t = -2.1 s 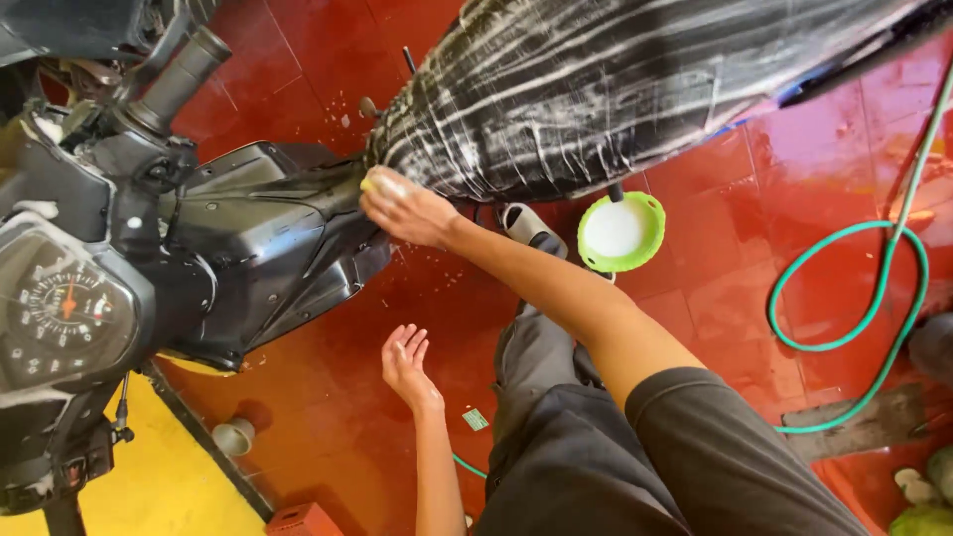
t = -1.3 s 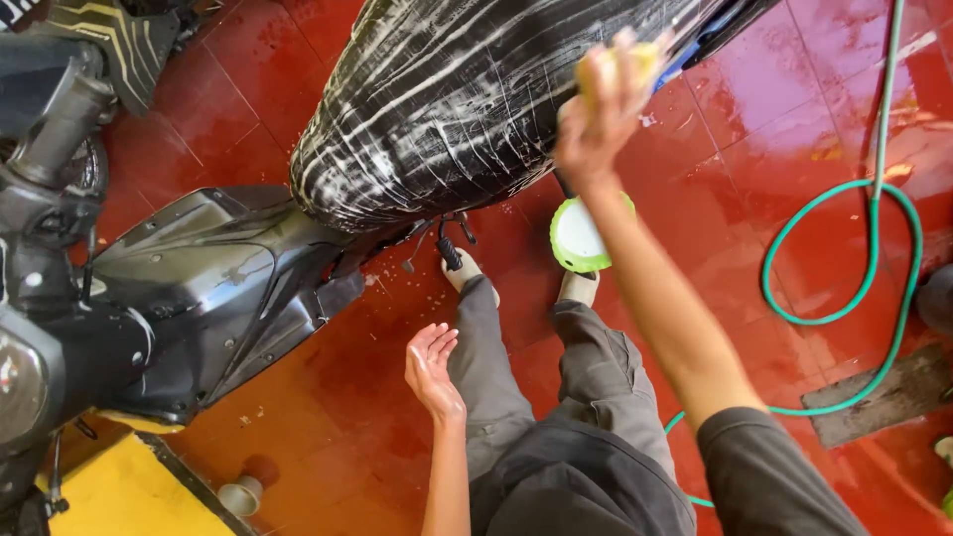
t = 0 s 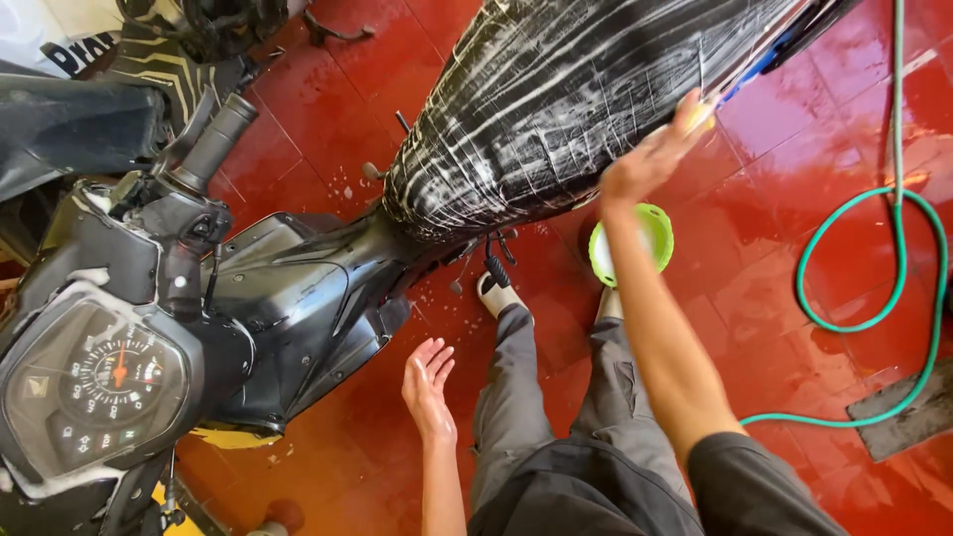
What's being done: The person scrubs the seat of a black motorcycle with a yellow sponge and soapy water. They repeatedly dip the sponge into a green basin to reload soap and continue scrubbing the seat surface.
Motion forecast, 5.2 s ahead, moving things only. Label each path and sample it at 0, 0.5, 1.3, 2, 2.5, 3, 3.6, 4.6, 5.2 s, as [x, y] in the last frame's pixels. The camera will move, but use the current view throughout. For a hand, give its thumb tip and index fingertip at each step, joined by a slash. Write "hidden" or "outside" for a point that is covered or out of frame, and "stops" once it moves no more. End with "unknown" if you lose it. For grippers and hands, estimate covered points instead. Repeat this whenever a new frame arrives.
yellow sponge: [694, 119] [444, 192] [558, 267] [364, 119] [384, 136] [460, 38] [556, 52] outside [369, 132]
left hand: [412, 358]/[429, 341] [375, 376]/[388, 358] [473, 297]/[475, 274] [354, 148]/[339, 132] [361, 163]/[369, 124] [449, 111]/[448, 54] [513, 124]/[543, 66] [356, 151]/[364, 120] [242, 206]/[249, 173]
right hand: [664, 127]/[690, 91] [434, 199]/[419, 177] [568, 279]/[567, 247] [371, 150]/[365, 126] [387, 174]/[375, 145] [460, 70]/[459, 51] [559, 79]/[556, 69] outside [362, 142]/[371, 138]

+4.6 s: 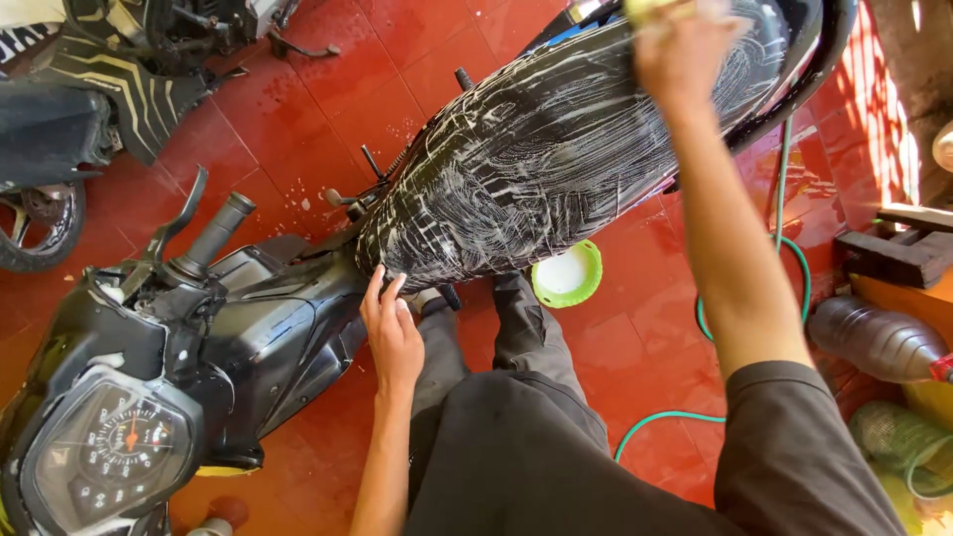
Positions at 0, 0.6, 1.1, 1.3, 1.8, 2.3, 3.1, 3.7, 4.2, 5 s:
yellow sponge: [655, 9] [389, 243] [375, 271] [390, 279] [563, 58] [609, 164] [663, 114] [439, 362] [370, 475] [439, 305]
left hand: [396, 303]/[402, 277] [305, 337]/[313, 314] [311, 332]/[322, 313] [329, 327]/[340, 308] [405, 297]/[412, 276] [508, 251]/[516, 235] [465, 287]/[469, 269] [430, 356]/[430, 335] [363, 463]/[351, 441] [435, 335]/[415, 294]
right hand: [652, 26]/[653, 20] [384, 251]/[390, 246] [386, 298]/[372, 282] [394, 296]/[382, 286] [564, 98]/[554, 49] [621, 196]/[605, 176] [658, 149]/[659, 117] [462, 401]/[440, 388] [394, 503]/[375, 500] [471, 309]/[451, 292]

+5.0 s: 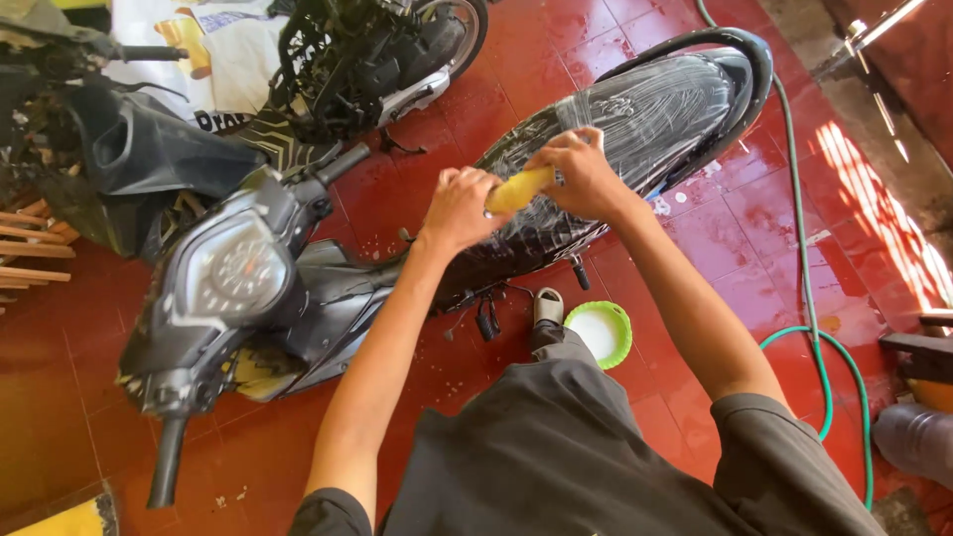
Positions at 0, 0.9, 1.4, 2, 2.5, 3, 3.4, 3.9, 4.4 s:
yellow sponge: [518, 189] [537, 127] [645, 142] [489, 194] [651, 67] [725, 67] [531, 200] [591, 151] [579, 119]
left hand: [512, 217]/[501, 188] [513, 155]/[513, 121] [503, 228]/[490, 204] [487, 252]/[483, 237] [480, 281]/[478, 272] [475, 290]/[472, 280] [532, 209]/[518, 191] [616, 157]/[621, 129] [592, 118]/[578, 111]
right hand: [540, 191]/[530, 170] [555, 141]/[543, 102] [637, 168]/[649, 137] [485, 215]/[475, 194] [632, 81]/[650, 68] [702, 79]/[731, 61] [533, 214]/[528, 197] [655, 120]/[661, 93] [655, 116]/[660, 93]

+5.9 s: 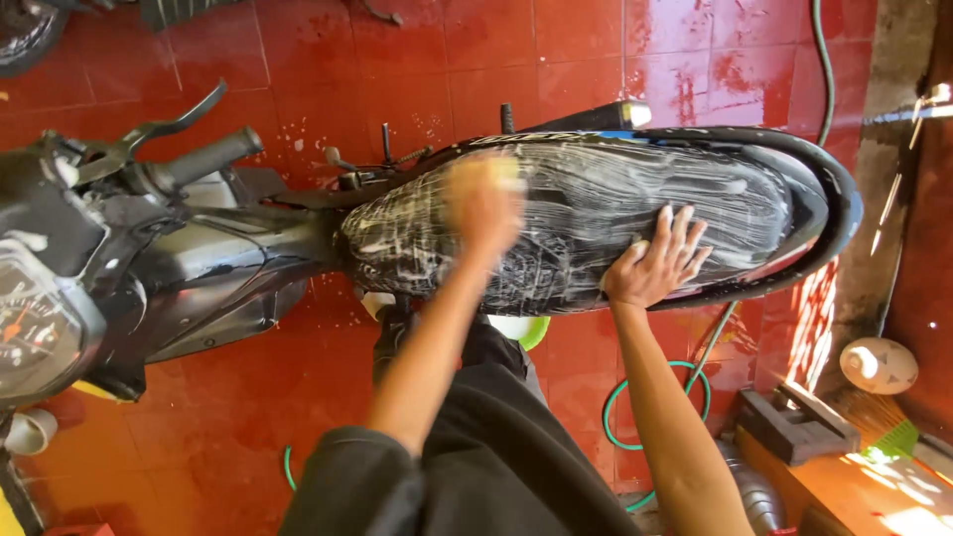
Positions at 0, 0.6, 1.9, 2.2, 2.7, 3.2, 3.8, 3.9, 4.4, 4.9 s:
yellow sponge: [493, 176] [379, 212] [450, 256] [323, 237] [386, 245] [316, 250] [406, 203] [432, 246] [429, 181] [402, 193]
left hand: [485, 163]/[495, 172] [394, 210]/[379, 199] [458, 260]/[458, 232] [330, 239]/[324, 231] [404, 250]/[392, 225] [319, 246]/[310, 239] [424, 207]/[415, 189] [458, 250]/[447, 215] [449, 185]/[436, 165] [420, 194]/[411, 179]
right hand: [644, 243]/[668, 207] [639, 250]/[661, 215] [641, 249]/[660, 212] [631, 253]/[655, 215] [499, 248]/[510, 208] [507, 255]/[514, 212] [508, 256]/[509, 214] stops

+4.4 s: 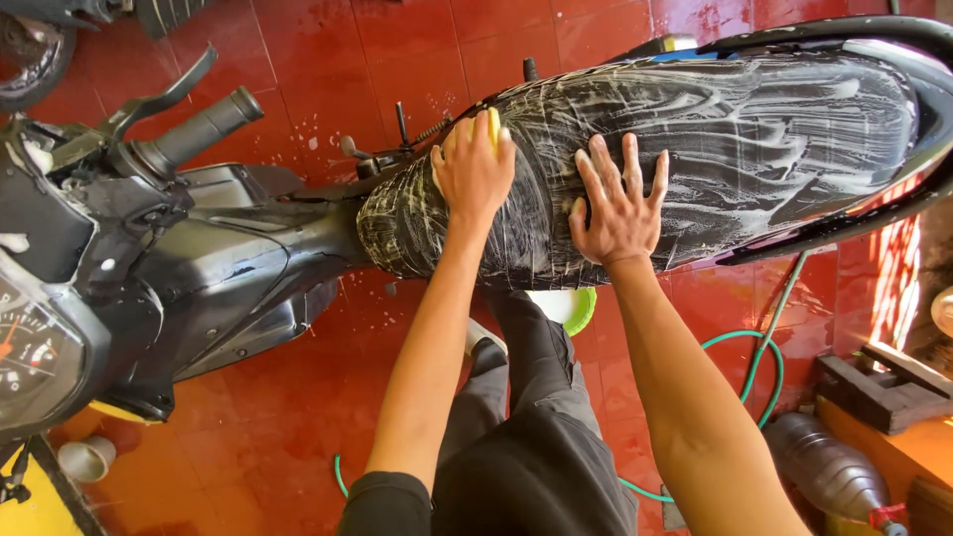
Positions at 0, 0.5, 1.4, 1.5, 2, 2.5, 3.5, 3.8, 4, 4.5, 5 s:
yellow sponge: [482, 131] [454, 151] [453, 165] [483, 229] [508, 100] [493, 165] [545, 83] [500, 246] [465, 165] [478, 265] [480, 223]
left hand: [506, 130]/[488, 113] [474, 148]/[460, 134] [478, 175]/[462, 145] [517, 241]/[494, 202] [517, 89]/[515, 99] [517, 169]/[503, 134] [560, 78]/[549, 72] [520, 266]/[518, 225] [492, 178]/[479, 136] [506, 277]/[485, 247] [510, 232]/[485, 197]

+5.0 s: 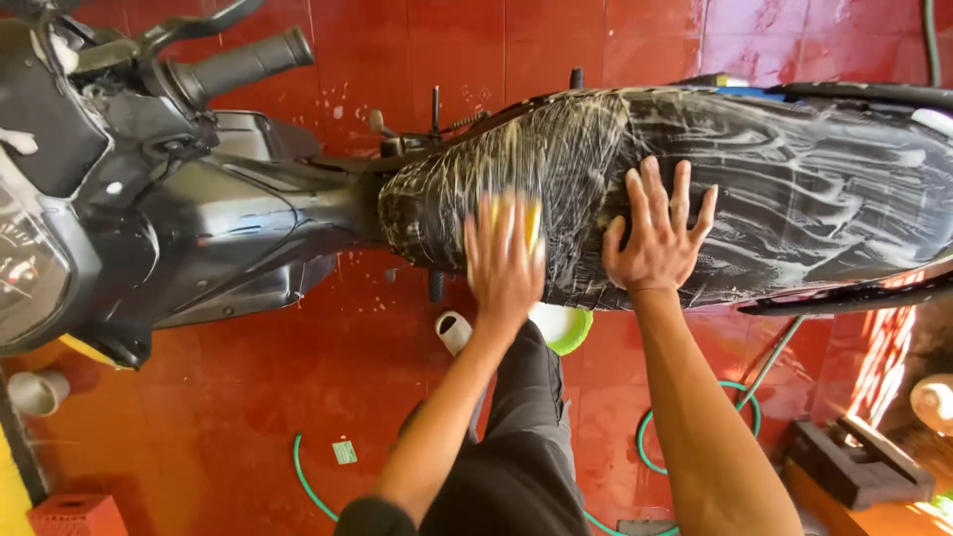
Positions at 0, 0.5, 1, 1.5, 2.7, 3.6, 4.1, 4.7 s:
yellow sponge: [512, 223] [514, 133] [504, 206] [450, 215] [375, 208] [592, 210] [578, 219] [607, 217]
left hand: [543, 238]/[524, 197] [545, 140]/[521, 114] [536, 208]/[522, 164] [477, 226]/[470, 184] [374, 208]/[372, 200] [479, 165]/[473, 149] stops
right hand: [619, 220]/[628, 170] [620, 227]/[628, 179] [622, 223]/[631, 171] [623, 226]/[632, 173] [625, 229]/[635, 179] [644, 215]/[659, 163] [522, 241]/[542, 196] [559, 206]/[561, 174]

